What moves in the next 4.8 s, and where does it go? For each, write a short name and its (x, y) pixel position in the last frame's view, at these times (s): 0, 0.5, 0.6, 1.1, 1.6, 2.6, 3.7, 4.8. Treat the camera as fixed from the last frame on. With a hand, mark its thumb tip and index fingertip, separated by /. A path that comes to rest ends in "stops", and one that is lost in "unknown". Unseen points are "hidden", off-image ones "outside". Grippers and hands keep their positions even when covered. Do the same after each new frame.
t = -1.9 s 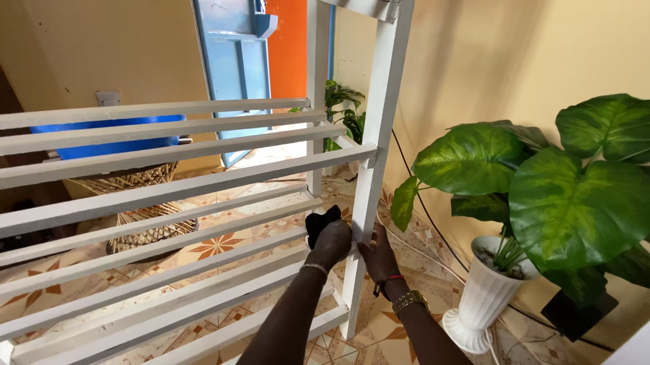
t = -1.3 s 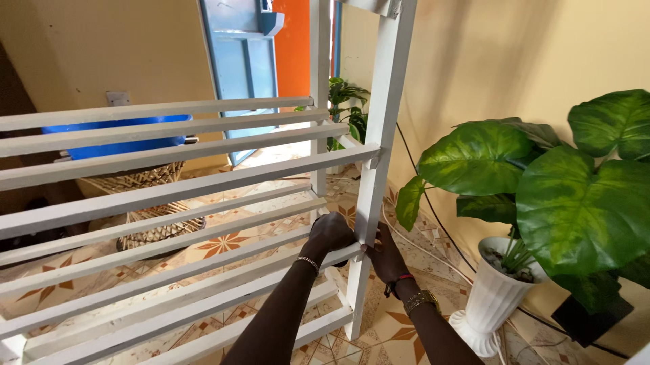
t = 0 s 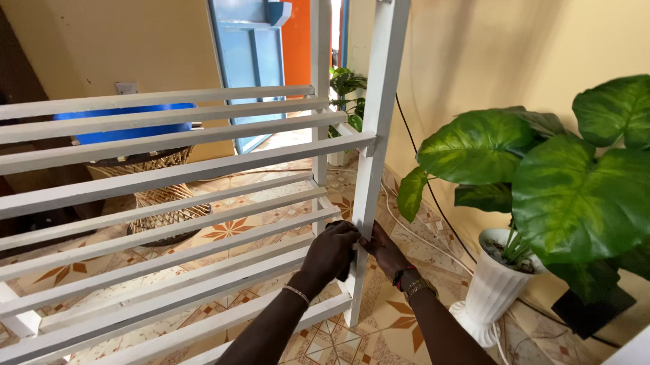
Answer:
black cleaning cloth: (342, 248) (338, 226) (335, 227) (328, 225) (337, 247) (340, 265) (337, 208) (346, 225)
left hand: (351, 246)/(359, 238) (352, 250)/(357, 245) (346, 242)/(352, 234) (352, 216)/(350, 215) (350, 230)/(348, 227) (357, 230)/(354, 230) (349, 214)/(338, 202) (348, 232)/(344, 228)
right hand: (359, 240)/(360, 219) (358, 241)/(360, 220) (357, 240)/(358, 220) (356, 231)/(364, 221) (357, 230)/(364, 218) (357, 228)/(363, 215) (362, 226)/(370, 212) (356, 228)/(365, 222)

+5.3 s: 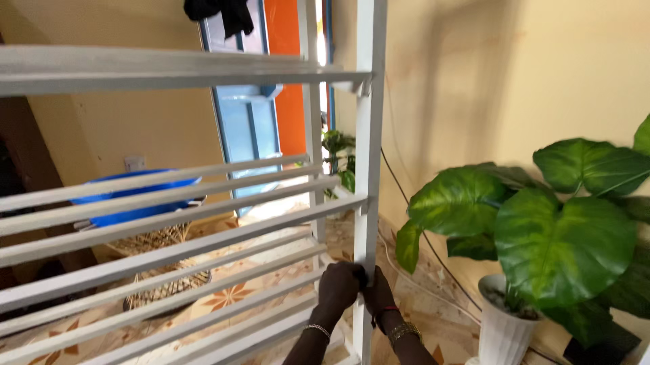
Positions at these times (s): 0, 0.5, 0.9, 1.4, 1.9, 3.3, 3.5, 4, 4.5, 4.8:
black cleaning cloth: (359, 274) (366, 247) (365, 266) (362, 290) hidden outside outside outside outside outside
left hand: (359, 276)/(364, 276) (361, 244)/(361, 235) (369, 263)/(353, 264) (366, 284)/(356, 277) (314, 331)/(315, 311) outside outside outside outside outside
right hand: (356, 281)/(361, 267) (371, 262)/(368, 234) (376, 271)/(368, 228) (374, 254)/(370, 229) (305, 284)/(305, 280) outside outside outside outside/(94, 351) outside/(90, 358)

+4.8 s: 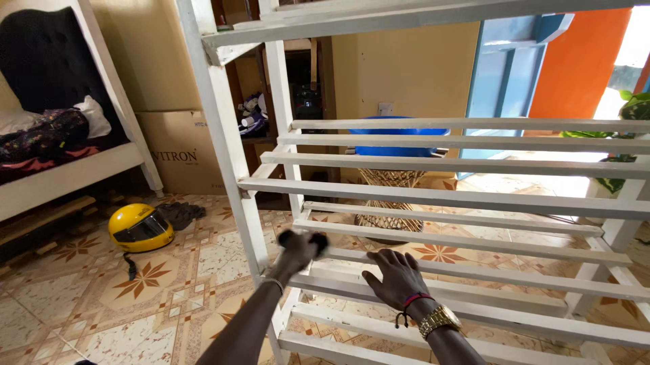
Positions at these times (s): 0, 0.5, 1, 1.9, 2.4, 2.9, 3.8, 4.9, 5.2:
black cleaning cloth: (307, 242) (282, 204) (299, 233) (333, 219) (397, 234) (312, 214) (313, 205) (317, 207) (305, 227)
left hand: (312, 245)/(312, 239) (288, 201)/(283, 206) (304, 234)/(299, 239) (333, 207)/(320, 216) (394, 239)/(397, 231) (309, 214)/(307, 222) (362, 203)/(355, 207) (329, 212)/(325, 218) (305, 224)/(305, 241)
right hand: (365, 274)/(370, 255) (367, 272)/(372, 252) (365, 274)/(375, 256) (369, 271)/(376, 256) (386, 252)/(398, 236) (420, 250)/(441, 239) (398, 238)/(427, 222) (417, 244)/(437, 231) (416, 246)/(435, 233)

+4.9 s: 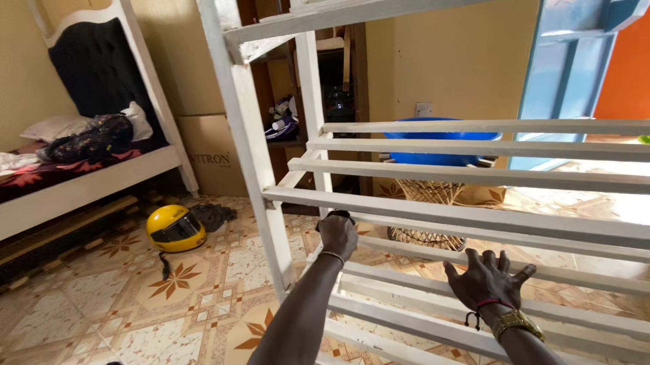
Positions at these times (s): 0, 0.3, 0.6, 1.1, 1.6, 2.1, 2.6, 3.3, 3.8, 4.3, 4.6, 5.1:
black cleaning cloth: (338, 218) (324, 241) (326, 248) (372, 296) (333, 295) (295, 293) (311, 309) (379, 266) (484, 291) (387, 262) (542, 311) (440, 286)
left hand: (351, 224)/(346, 231) (324, 237)/(324, 255) (332, 253)/(325, 255) (373, 298)/(367, 295) (313, 262)/(312, 245) (327, 321)/(315, 297) (337, 314)/(330, 297) (381, 256)/(369, 252) (480, 292)/(477, 281) (409, 259)/(404, 259) (539, 293)/(542, 288) (491, 275)/(487, 278)
right hand: (448, 266)/(472, 252) (447, 268)/(470, 254) (446, 267)/(469, 254) (444, 269)/(468, 253) (436, 286)/(463, 249) (440, 302)/(450, 262) (438, 317)/(452, 282) (441, 310)/(454, 285) (449, 335)/(455, 319) (583, 323)/(594, 304) (567, 327)/(580, 299) (571, 328)/(576, 303)

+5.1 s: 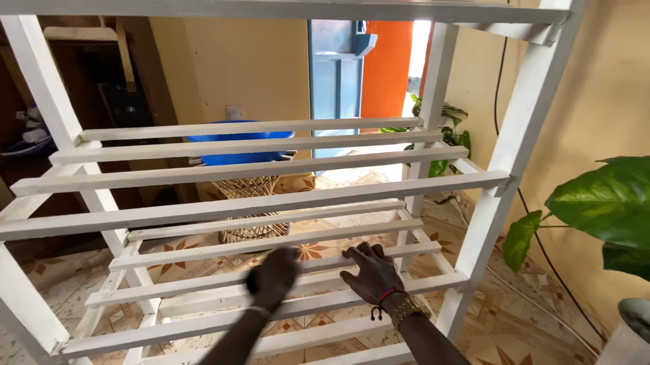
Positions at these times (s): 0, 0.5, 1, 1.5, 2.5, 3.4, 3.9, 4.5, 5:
black cleaning cloth: (258, 279) (338, 264) (351, 273) (375, 264) (422, 246) (349, 268) (318, 274) (285, 237) (288, 235)
left hand: (297, 255)/(296, 257) (343, 278)/(351, 265) (359, 270)/(365, 262) (426, 247)/(429, 245) (418, 240)/(415, 239) (347, 254)/(347, 252) (321, 270)/(319, 261) (268, 214)/(265, 222) (291, 234)/(292, 233)
right hand: (346, 278)/(348, 258) (347, 279)/(349, 259) (380, 272)/(377, 250) (394, 255)/(432, 234) (392, 267)/(421, 239) (401, 271)/(386, 242) (350, 277)/(335, 255) (327, 266)/(323, 242) (315, 275)/(318, 243)

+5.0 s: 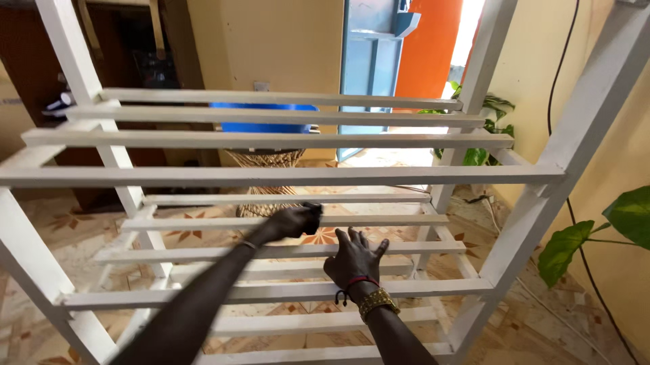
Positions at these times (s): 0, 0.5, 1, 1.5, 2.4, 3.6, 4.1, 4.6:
black cleaning cloth: (310, 217) (311, 223) (291, 240) (221, 328) (205, 352) (221, 351) (149, 362) (134, 364)
left hand: (313, 217)/(314, 216) (316, 215)/(310, 216) (262, 228)/(275, 230) (287, 320)/(272, 331) (244, 343)/(246, 332) (254, 349)/(255, 341) outside/(186, 346) (169, 364)/(173, 358)
right hand: (336, 260)/(341, 228) (336, 254)/(334, 239) (338, 254)/(337, 242) (336, 249)/(341, 240) (332, 363)/(335, 339) (333, 361)/(341, 349) (329, 352)/(340, 338) (332, 343)/(340, 335)

